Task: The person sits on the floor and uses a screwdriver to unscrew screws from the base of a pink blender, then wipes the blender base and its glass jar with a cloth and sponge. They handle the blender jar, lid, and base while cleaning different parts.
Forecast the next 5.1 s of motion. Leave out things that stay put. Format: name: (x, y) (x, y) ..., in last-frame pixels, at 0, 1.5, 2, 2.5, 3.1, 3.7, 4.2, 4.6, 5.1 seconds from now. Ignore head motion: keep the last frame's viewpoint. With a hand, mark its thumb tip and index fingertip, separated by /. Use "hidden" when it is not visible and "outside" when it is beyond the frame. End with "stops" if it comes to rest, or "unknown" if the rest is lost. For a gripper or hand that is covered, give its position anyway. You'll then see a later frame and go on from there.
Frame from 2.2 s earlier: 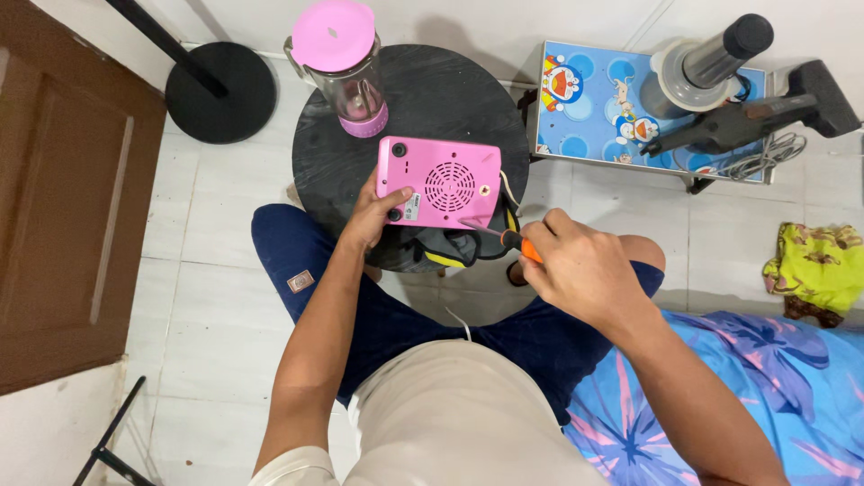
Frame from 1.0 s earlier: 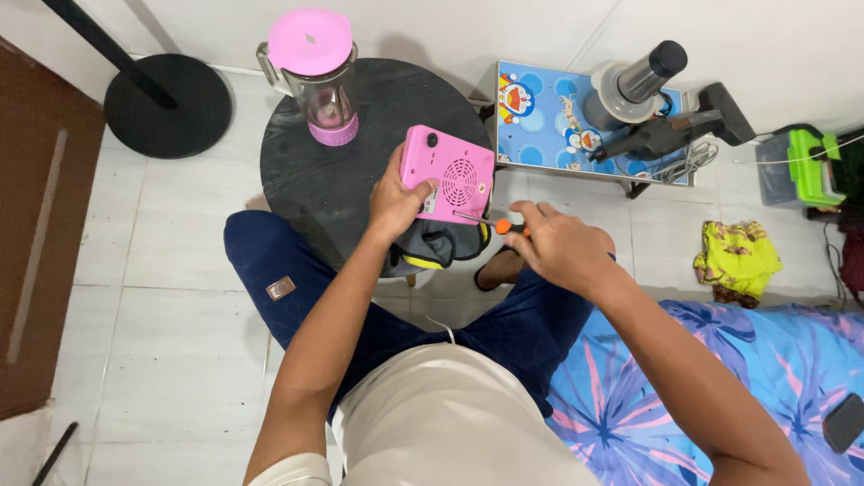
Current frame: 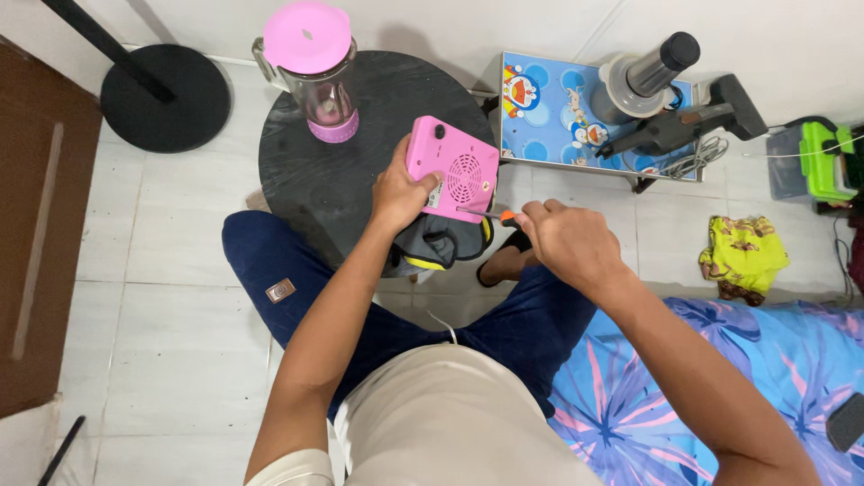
pink blender base: (452, 169) (459, 157) (459, 157) (457, 156) (456, 156) (454, 154) (451, 156) (434, 154) (415, 158)
left hand: (438, 177)/(410, 132) (456, 190)/(420, 150) (455, 192)/(419, 150) (457, 207)/(413, 155) (458, 202)/(415, 157) (455, 199)/(412, 153) (453, 200)/(408, 152) (419, 166)/(395, 148) (395, 168)/(382, 155)
right hand: (524, 225)/(531, 209) (532, 216)/(533, 206) (525, 223)/(528, 205) (526, 227)/(532, 204) (529, 221)/(529, 211) (529, 227)/(535, 206) (518, 222)/(525, 215) (538, 223)/(543, 230) (532, 226)/(531, 229)

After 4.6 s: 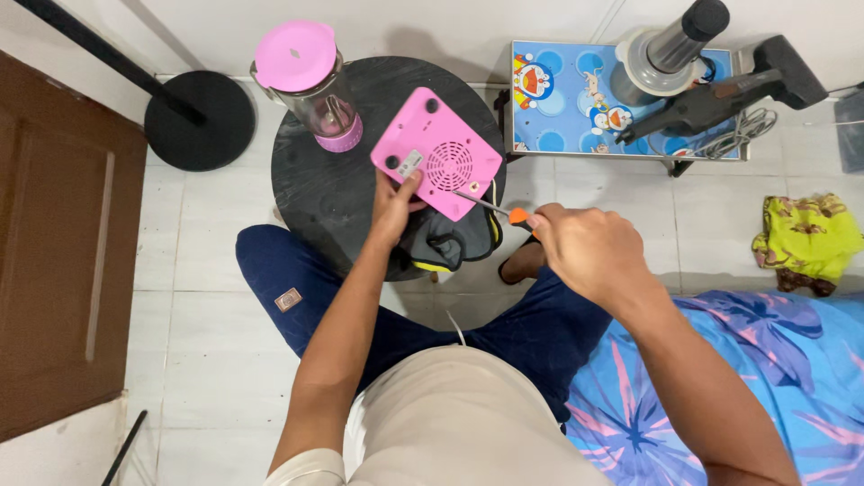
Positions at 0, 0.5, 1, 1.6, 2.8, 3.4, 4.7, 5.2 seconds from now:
pink blender base: (436, 154) (418, 160) (419, 158) (377, 192) (394, 167) (406, 223) (383, 206) (375, 197)
orange and black screwdriver: (518, 216) (512, 222) (506, 218) (477, 143) (427, 148) stops
gray and yellow cloth: (455, 236) (455, 236) (455, 236) (455, 236) (406, 208) (421, 162) (397, 157) (383, 165)
left hand: (420, 167)/(398, 151) (397, 171)/(387, 158) (397, 173)/(388, 160) (327, 188)/(360, 174) (362, 172)/(396, 168) (374, 186)/(411, 187) (413, 245)/(353, 188) (385, 241)/(360, 186)
right hand: (537, 221)/(546, 227) (532, 224)/(534, 227) (530, 221)/(532, 222) (478, 144)/(485, 135) (421, 240)/(431, 198) (424, 133)/(433, 118) (396, 143)/(400, 115) (374, 163)/(378, 146)

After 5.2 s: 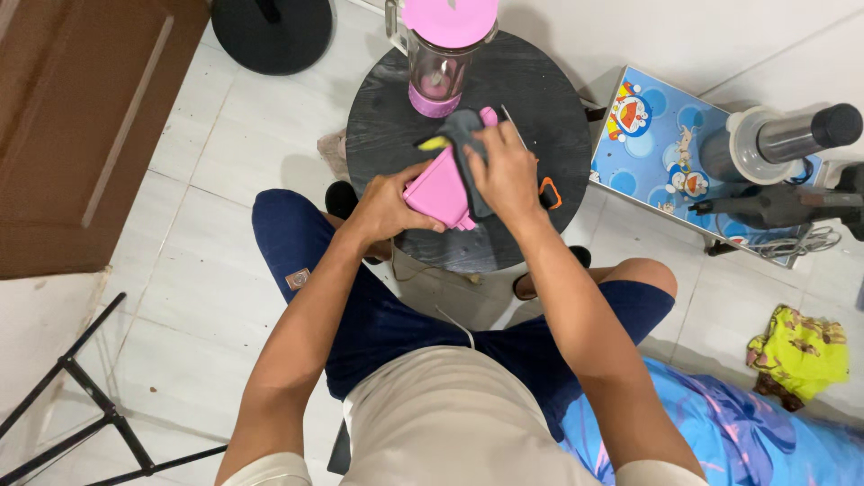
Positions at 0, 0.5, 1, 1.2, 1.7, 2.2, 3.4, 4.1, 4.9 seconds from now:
pink blender base: (444, 184) (452, 169) (438, 180) (451, 163) (442, 183) (460, 159) (460, 180) (456, 199) (461, 209)
gray and yellow cloth: (464, 155) (446, 154) (451, 135) (424, 192) (431, 150) (436, 190) (556, 164) (460, 179) (511, 183)
left hand: (439, 231)/(431, 166) (439, 233)/(424, 186) (428, 232)/(416, 172) (424, 226)/(421, 187) (433, 233)/(418, 180) (433, 219)/(427, 186) (454, 204)/(432, 137) (449, 221)/(435, 162) (452, 235)/(444, 168)
right hand: (460, 151)/(470, 136) (440, 178)/(447, 165) (436, 161)/(447, 147) (420, 193)/(428, 175) (428, 173)/(438, 160) (409, 205)/(420, 191) (601, 140)/(579, 161) (451, 165)/(466, 161) (536, 150)/(534, 146)

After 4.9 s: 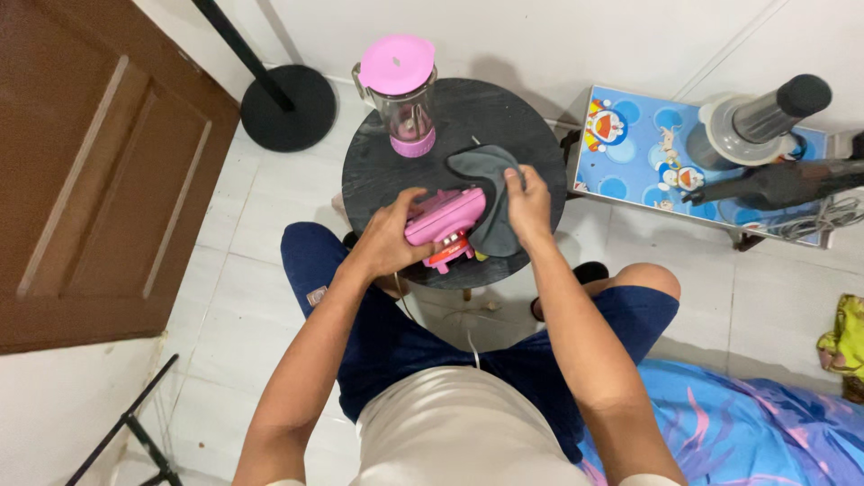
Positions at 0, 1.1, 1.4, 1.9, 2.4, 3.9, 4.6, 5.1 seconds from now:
pink blender base: (444, 225) (416, 205) (425, 194) (421, 198) (413, 202) (422, 195) (424, 183) (428, 181)
gray and yellow cloth: (491, 197) (438, 172) (461, 196) (451, 183) (439, 183) (452, 196) (453, 208) (460, 206)
left hand: (439, 250)/(423, 191) (420, 195)/(416, 181) (421, 194)/(431, 174) (422, 196)/(434, 173) (423, 197)/(433, 166) (431, 179)/(431, 167) (414, 158)/(389, 128) (424, 179)/(396, 142)
right hand: (506, 162)/(505, 160) (425, 156)/(453, 101) (464, 180)/(468, 167) (452, 159)/(457, 138) (414, 162)/(430, 130) (430, 145)/(436, 121) (444, 173)/(447, 146) (462, 162)/(448, 166)

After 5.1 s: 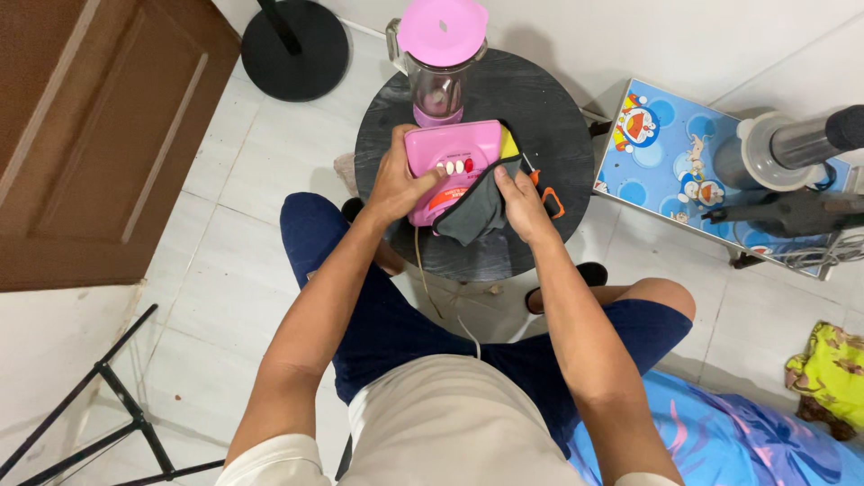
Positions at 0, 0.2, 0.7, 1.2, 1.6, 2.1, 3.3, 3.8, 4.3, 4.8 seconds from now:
gray and yellow cloth: (481, 200) (479, 201) (477, 202) (477, 200) (472, 201) (471, 200) (496, 204) (493, 214) (554, 230) (514, 210)
left hand: (448, 167)/(422, 122) (459, 166)/(420, 117) (462, 160)/(410, 115) (452, 166)/(415, 113) (458, 166)/(391, 103) (458, 156)/(381, 106) (446, 125)/(436, 117) (441, 128)/(435, 121) (400, 115)/(415, 106) (418, 118)/(430, 113)
right hand: (491, 154)/(473, 155) (490, 156)/(474, 156) (484, 161)/(472, 154) (483, 158)/(478, 144) (481, 162)/(474, 154) (477, 166)/(472, 152) (488, 158)/(530, 116) (493, 204)/(482, 191) (579, 214)/(579, 195) (517, 217)/(509, 193)

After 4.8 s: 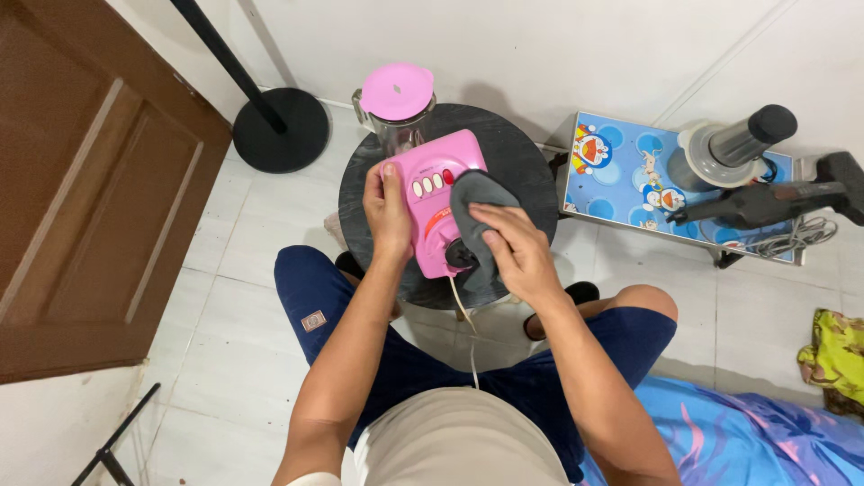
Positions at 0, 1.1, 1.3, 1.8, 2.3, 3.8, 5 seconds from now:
pink blender base: (435, 203) (422, 219) (413, 222) (425, 219) stops
gray and yellow cloth: (483, 227) (486, 227) (458, 225) (480, 234) (416, 256) (421, 244) (406, 254)
left hand: (388, 161)/(399, 157) (353, 206)/(374, 210) (369, 211)/(362, 224) (438, 218)/(434, 200) (416, 218)/(422, 217) (427, 185)/(425, 179) (405, 210)/(414, 199)
right hand: (487, 233)/(476, 213) (508, 191)/(496, 185) (450, 213)/(451, 189) (495, 209)/(490, 202) (448, 230)/(442, 218) (456, 240)/(458, 239) (442, 285)/(444, 275)

